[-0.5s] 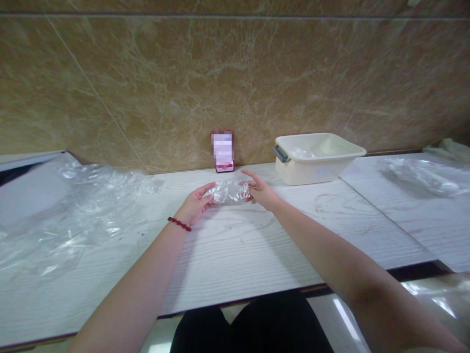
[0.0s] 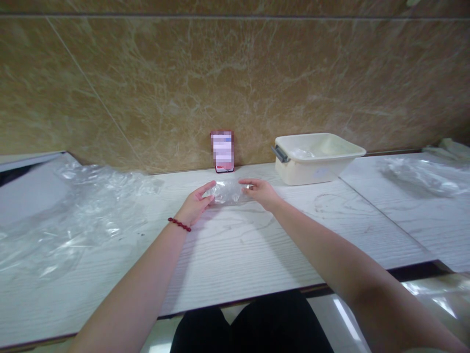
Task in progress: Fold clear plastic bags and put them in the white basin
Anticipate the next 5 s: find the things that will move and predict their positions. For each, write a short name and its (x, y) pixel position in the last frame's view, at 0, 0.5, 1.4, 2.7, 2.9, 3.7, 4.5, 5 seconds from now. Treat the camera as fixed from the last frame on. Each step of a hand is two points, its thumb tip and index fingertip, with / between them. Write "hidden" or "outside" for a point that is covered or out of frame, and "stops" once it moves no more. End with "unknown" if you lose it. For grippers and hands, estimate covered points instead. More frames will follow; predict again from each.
small folded clear plastic bag: (228, 192) (229, 201) (229, 204) (232, 188) (233, 189) (228, 202) (231, 206) (232, 208)
left hand: (217, 197)/(215, 182) (227, 209)/(227, 193) (226, 209)/(222, 194) (224, 197)/(216, 182) (226, 199)/(217, 180) (227, 203)/(225, 185) (226, 199)/(216, 179) (227, 201)/(225, 186)
right hand: (241, 190)/(239, 183) (232, 197)/(228, 181) (233, 204)/(237, 191) unknown

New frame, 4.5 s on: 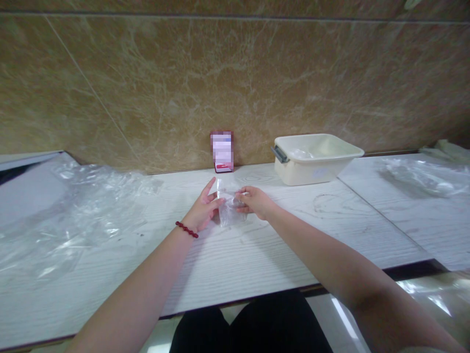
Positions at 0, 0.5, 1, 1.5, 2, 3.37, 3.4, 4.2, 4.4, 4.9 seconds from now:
small folded clear plastic bag: (231, 206) (232, 208) (234, 205) (234, 201) (249, 176) (297, 148) (297, 148) (297, 148) (296, 150) (294, 153)
left hand: (226, 199)/(216, 179) (227, 201)/(225, 186) (231, 209)/(220, 180) (227, 200)/(216, 180) (223, 197)/(217, 181) (224, 194)/(219, 181) (224, 194)/(219, 181) (223, 195)/(221, 183) stops
right hand: (235, 195)/(238, 194) (234, 195)/(237, 195) (238, 194)/(239, 193) (240, 193)/(239, 192) (253, 173)/(253, 172) (301, 150)/(299, 151) (301, 150)/(299, 152) (296, 154)/(296, 151) (295, 156)/(291, 154) (301, 163)/(286, 153)

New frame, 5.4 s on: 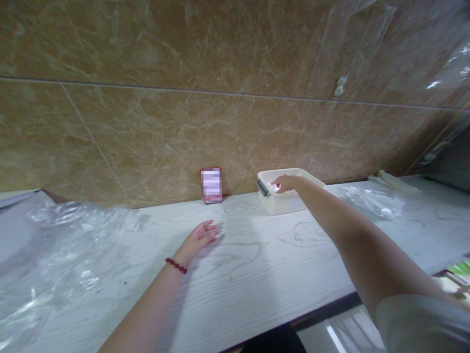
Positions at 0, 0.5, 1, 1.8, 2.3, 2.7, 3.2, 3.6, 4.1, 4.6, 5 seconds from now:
left hand: (214, 233)/(213, 222) (213, 233)/(213, 224) (213, 234)/(214, 224) (214, 233)/(214, 224) (213, 233)/(214, 225) (215, 233)/(215, 226) (217, 235)/(217, 227) (218, 237)/(218, 228) (209, 237)/(210, 227) (142, 272)/(151, 257) (104, 288)/(114, 272)
right hand: (278, 193)/(271, 186) (280, 182)/(277, 182) (280, 182)/(282, 191) (294, 180)/(294, 190) (269, 182)/(266, 186) (227, 213)/(225, 213) (222, 226)/(222, 225) (221, 227)/(221, 227) (221, 227)/(221, 226) (221, 229)/(221, 228) (219, 231)/(219, 230)

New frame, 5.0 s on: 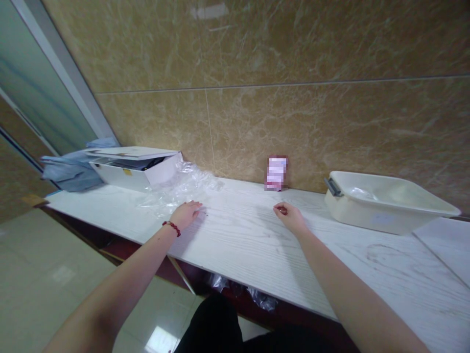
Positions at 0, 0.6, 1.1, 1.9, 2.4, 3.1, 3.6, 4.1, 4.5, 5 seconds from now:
clear plastic bag: (184, 204) (199, 213) (248, 227) (252, 228) (266, 217) (285, 236) (280, 218) (288, 185) (277, 208) (272, 233)
left hand: (199, 212)/(203, 207) (232, 219)/(233, 221) (250, 208)/(250, 213) (227, 201)/(236, 196) (227, 201)/(228, 201) (270, 210)/(266, 209) (279, 185)/(273, 184) (281, 166)/(281, 167) (266, 205)/(270, 204) (252, 241)/(259, 241)
right hand: (276, 209)/(275, 209) (274, 210)/(273, 210) (264, 226)/(263, 207) (271, 222)/(265, 217) (282, 206)/(282, 206) (304, 214)/(300, 210) (301, 189)/(298, 188) (306, 168)/(304, 168) (294, 213)/(290, 212) (285, 261)/(281, 257)

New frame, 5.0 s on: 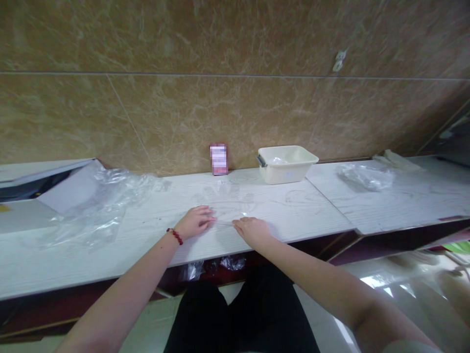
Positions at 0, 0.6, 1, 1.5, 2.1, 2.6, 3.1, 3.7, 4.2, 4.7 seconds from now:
left hand: (210, 224)/(216, 222) (236, 226)/(232, 211) (237, 228)/(232, 213) (237, 228)/(232, 213) (226, 201)/(230, 194) (227, 196)/(229, 188) (226, 200)/(230, 191) (209, 197)/(208, 188) (229, 196)/(229, 186) (222, 186)/(221, 178)
right hand: (236, 227)/(234, 225) (231, 209)/(225, 205) (232, 207)/(227, 197) (235, 194)/(234, 186) (229, 221)/(229, 208) stops

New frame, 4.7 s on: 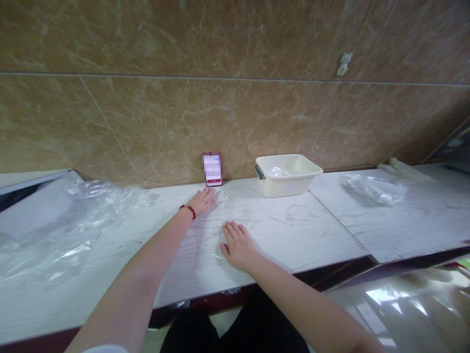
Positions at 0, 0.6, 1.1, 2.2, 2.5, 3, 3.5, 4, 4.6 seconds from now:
clear plastic bag: (220, 222) (218, 223) (218, 223) (226, 221) stops
left hand: (215, 200)/(215, 190) (208, 244)/(203, 221) (207, 258)/(202, 228) (229, 217)/(230, 210) (231, 225)/(235, 217) (227, 211)/(228, 205) (229, 209)/(232, 207) (225, 219)/(228, 215) (222, 219)/(227, 218)
right hand: (221, 244)/(223, 227) (232, 225)/(229, 214) (224, 209)/(227, 199) (251, 213)/(252, 213) (251, 208)/(249, 209) (239, 210)/(237, 205) (234, 214)/(229, 209) (242, 222)/(238, 217) (242, 229)/(236, 217)

